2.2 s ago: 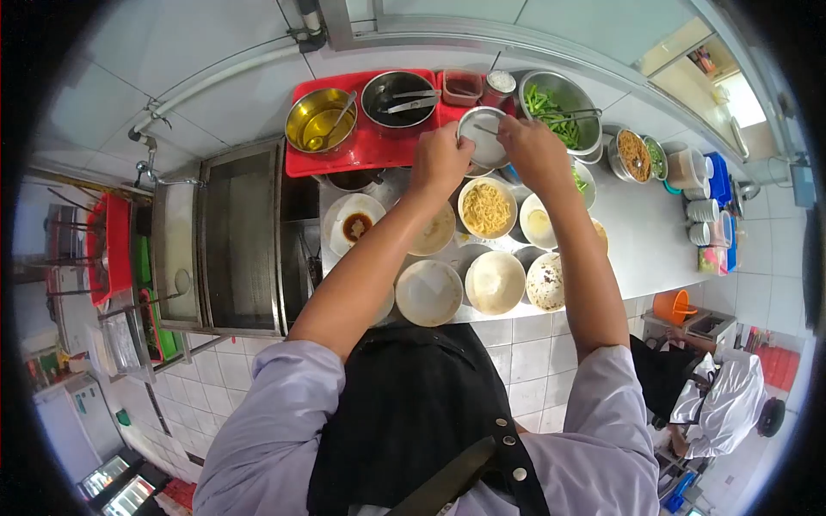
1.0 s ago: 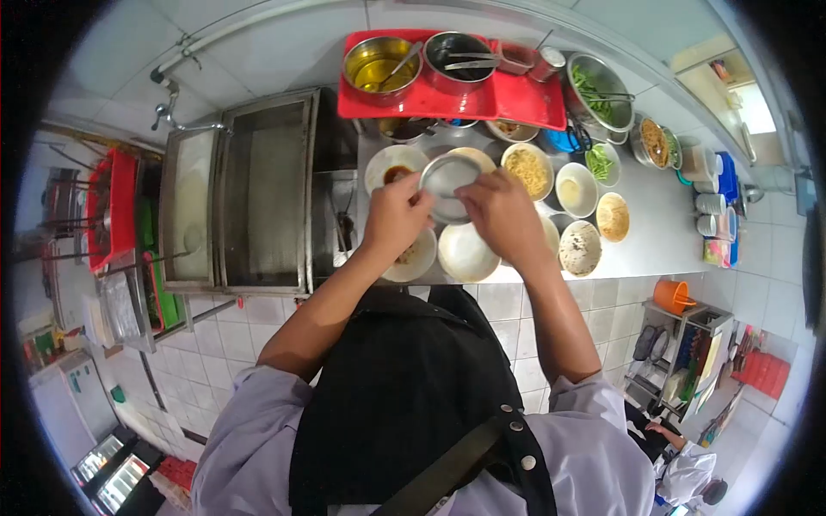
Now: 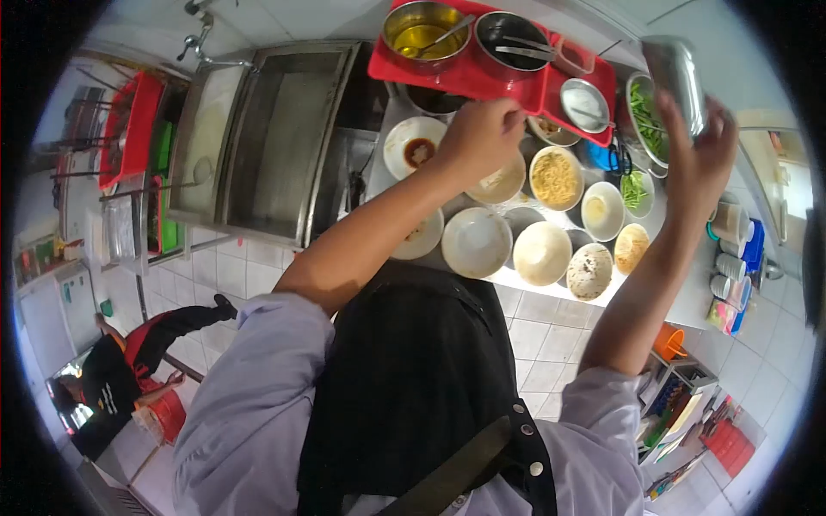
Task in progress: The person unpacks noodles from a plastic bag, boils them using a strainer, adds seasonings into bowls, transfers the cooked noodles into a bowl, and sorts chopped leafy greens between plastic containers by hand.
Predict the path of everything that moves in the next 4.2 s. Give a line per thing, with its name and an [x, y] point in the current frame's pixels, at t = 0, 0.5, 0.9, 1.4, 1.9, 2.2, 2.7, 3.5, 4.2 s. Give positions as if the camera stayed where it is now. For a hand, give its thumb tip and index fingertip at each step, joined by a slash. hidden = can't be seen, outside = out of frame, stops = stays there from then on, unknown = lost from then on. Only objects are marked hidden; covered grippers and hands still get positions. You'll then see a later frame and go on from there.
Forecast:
metal seasoning shaker: [676, 85] [427, 223] [456, 205] [628, 62] hidden hidden hidden hidden [610, 71]
left hand: [522, 119]/[514, 116] [311, 236]/[311, 239] [341, 218]/[341, 221] [394, 211]/[394, 215] [391, 235]/[392, 237] [381, 237]/[383, 237] [342, 248]/[344, 251] [329, 258]/[333, 258] [332, 247]/[333, 246]
right hand: [661, 95]/[691, 91] [395, 233]/[422, 210] [443, 208]/[452, 205] [622, 71]/[646, 60] [591, 51]/[595, 52] [579, 51]/[582, 49] [590, 49]/[591, 48] [581, 58]/[583, 57] [552, 131]/[548, 125]

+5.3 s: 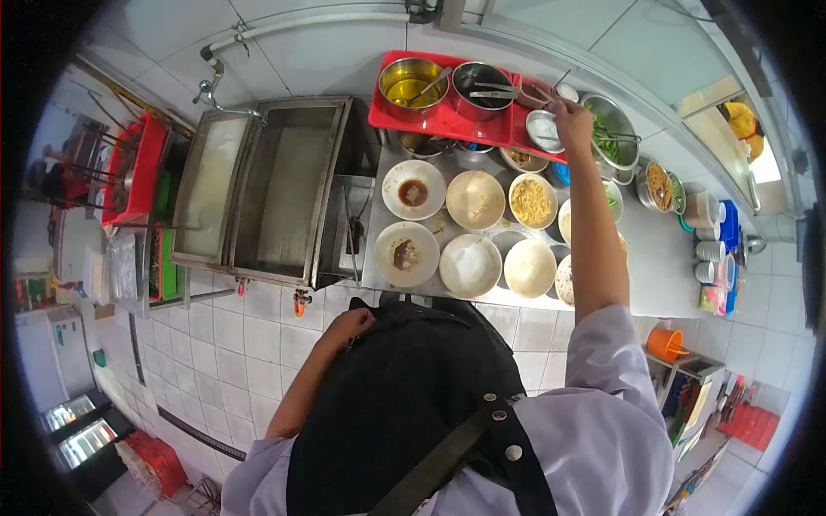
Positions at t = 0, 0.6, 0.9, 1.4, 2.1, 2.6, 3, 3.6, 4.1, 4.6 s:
white bowl of yellow noodles: [532, 200] [532, 200] [532, 200] [527, 201] [551, 218] [283, 394] [198, 408] [126, 344] [104, 311] [97, 266]
noodle strainer with wooden handle: hidden hidden hidden hidden hidden hidden hidden [108, 206] [68, 259] [100, 284]
left hand: [373, 320]/[370, 321] [403, 334]/[400, 334] [411, 325]/[406, 331] [419, 322]/[414, 328] [425, 321]/[417, 330] [253, 406]/[260, 380] [196, 419]/[203, 404] [119, 363]/[131, 356] [98, 322]/[108, 316] [86, 273]/[96, 266]
right hand: [555, 98]/[555, 102] [533, 210]/[523, 209] [519, 250]/[520, 257] [535, 220]/[534, 224] [574, 232]/[571, 232] [305, 378]/[299, 364] [196, 416]/[189, 412] [90, 220]/[94, 210] [51, 251]/[56, 251] [86, 299]/[84, 293]

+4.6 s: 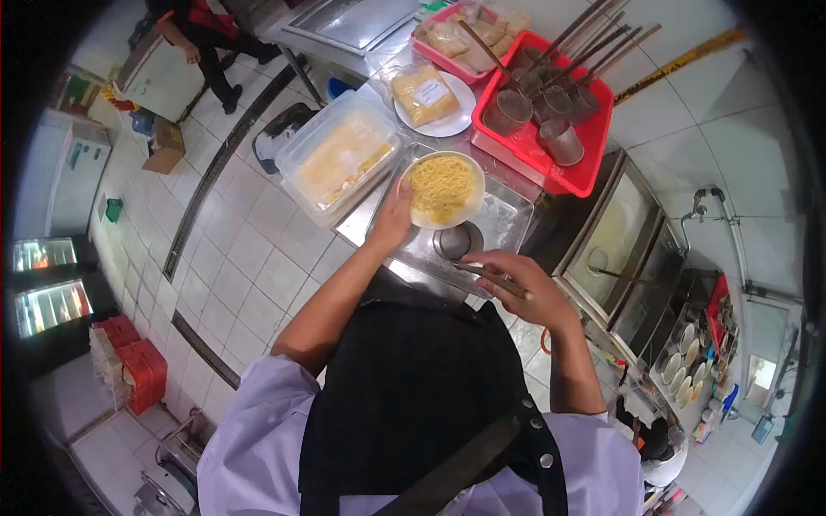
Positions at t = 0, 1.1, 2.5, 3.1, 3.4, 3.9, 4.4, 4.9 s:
white bowl of yellow noodles: [441, 188] [480, 230] [481, 219] [478, 211] [451, 200] [355, 221] [341, 300] [421, 317]
left hand: [406, 179]/[407, 171] [476, 227]/[471, 203] [466, 195]/[470, 190] [465, 195]/[465, 183] [419, 164]/[440, 165] [322, 213]/[344, 199] [304, 301]/[326, 286] [404, 302]/[416, 301]
right hand: [487, 286]/[474, 262] [505, 251]/[505, 215] [493, 229]/[500, 229] [477, 250]/[480, 246] [501, 269]/[502, 269] [601, 353]/[590, 351] [532, 372]/[526, 373] [520, 382]/[517, 382]

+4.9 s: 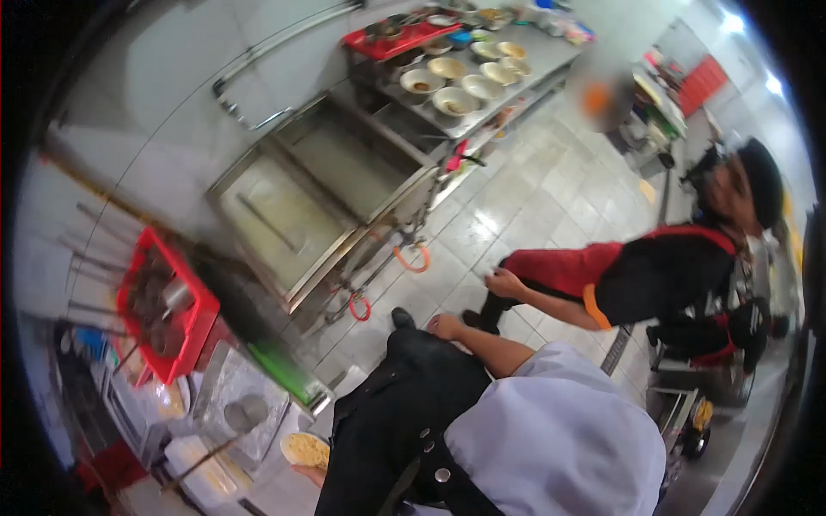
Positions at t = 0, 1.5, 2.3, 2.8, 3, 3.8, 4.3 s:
white bowl of yellow noodles: [306, 451] [364, 382] [393, 358] [325, 432] [297, 467] [212, 437] [219, 421]
left hand: [289, 463]/[304, 443] [325, 394]/[341, 372] [351, 373]/[368, 349] [301, 456]/[304, 428] [280, 487]/[282, 463] [189, 422]/[210, 428] [204, 395]/[212, 403]
right hand: [426, 330]/[429, 330] [503, 332]/[504, 333] [502, 327]/[496, 329] [474, 318]/[477, 317] [450, 321]/[464, 318] [392, 344]/[398, 343] [401, 354]/[406, 353]

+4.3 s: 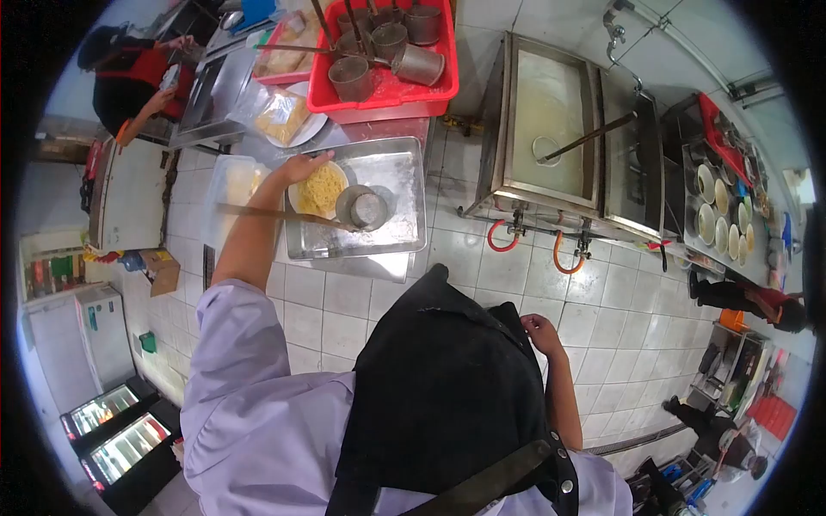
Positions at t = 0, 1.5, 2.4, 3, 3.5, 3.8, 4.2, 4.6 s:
white bowl of yellow noodles: [319, 190] [350, 200] hidden hidden hidden hidden hidden hidden
left hand: [330, 155]/[320, 165] [468, 294]/[461, 303] [689, 317]/[687, 319] [709, 329]/[707, 323] [718, 334]/[715, 327] [730, 347]/[725, 341] [698, 366]/[695, 362] [707, 399]/[711, 395]
right hand: [523, 319]/[521, 320] [579, 342]/[574, 344] [701, 362]/[689, 367] [691, 384]/[685, 389] [708, 389]/[704, 390] [696, 400]/[694, 398] [676, 434]/[673, 434] [626, 448]/[627, 446]

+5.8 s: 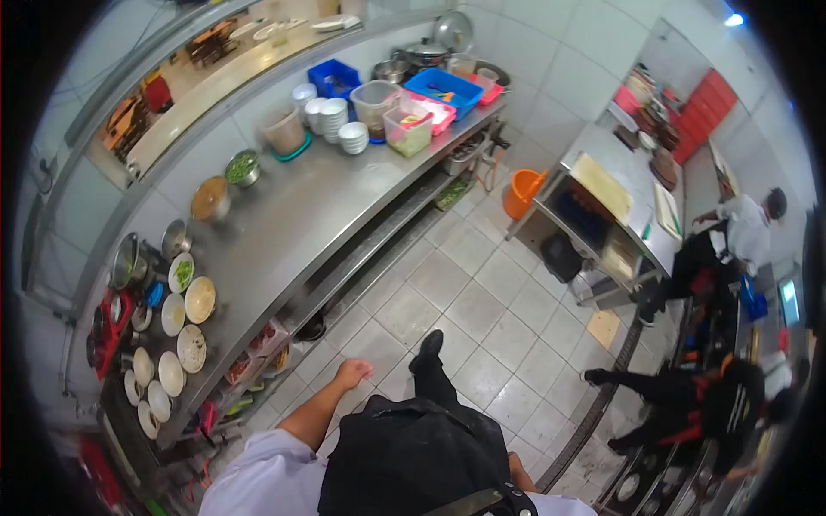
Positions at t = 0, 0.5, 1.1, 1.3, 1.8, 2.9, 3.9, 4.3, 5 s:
large steel bowl of chopped greens: [129, 261] [129, 261] [129, 261] [129, 261] [129, 261] [129, 261] [129, 261] [129, 261] [131, 279]
left hand: [372, 367]/[371, 371] [332, 344]/[339, 349] [414, 497]/[408, 498] [421, 512]/[422, 511] [352, 513]/[357, 509] unknown
right hand: [491, 457]/[493, 460] [489, 341]/[495, 351] [392, 352]/[400, 353] [380, 382]/[391, 376] [264, 368]/[241, 350] [290, 415]/[288, 392] [343, 386]/[357, 370] [374, 437]/[393, 431] [131, 306]/[122, 292]

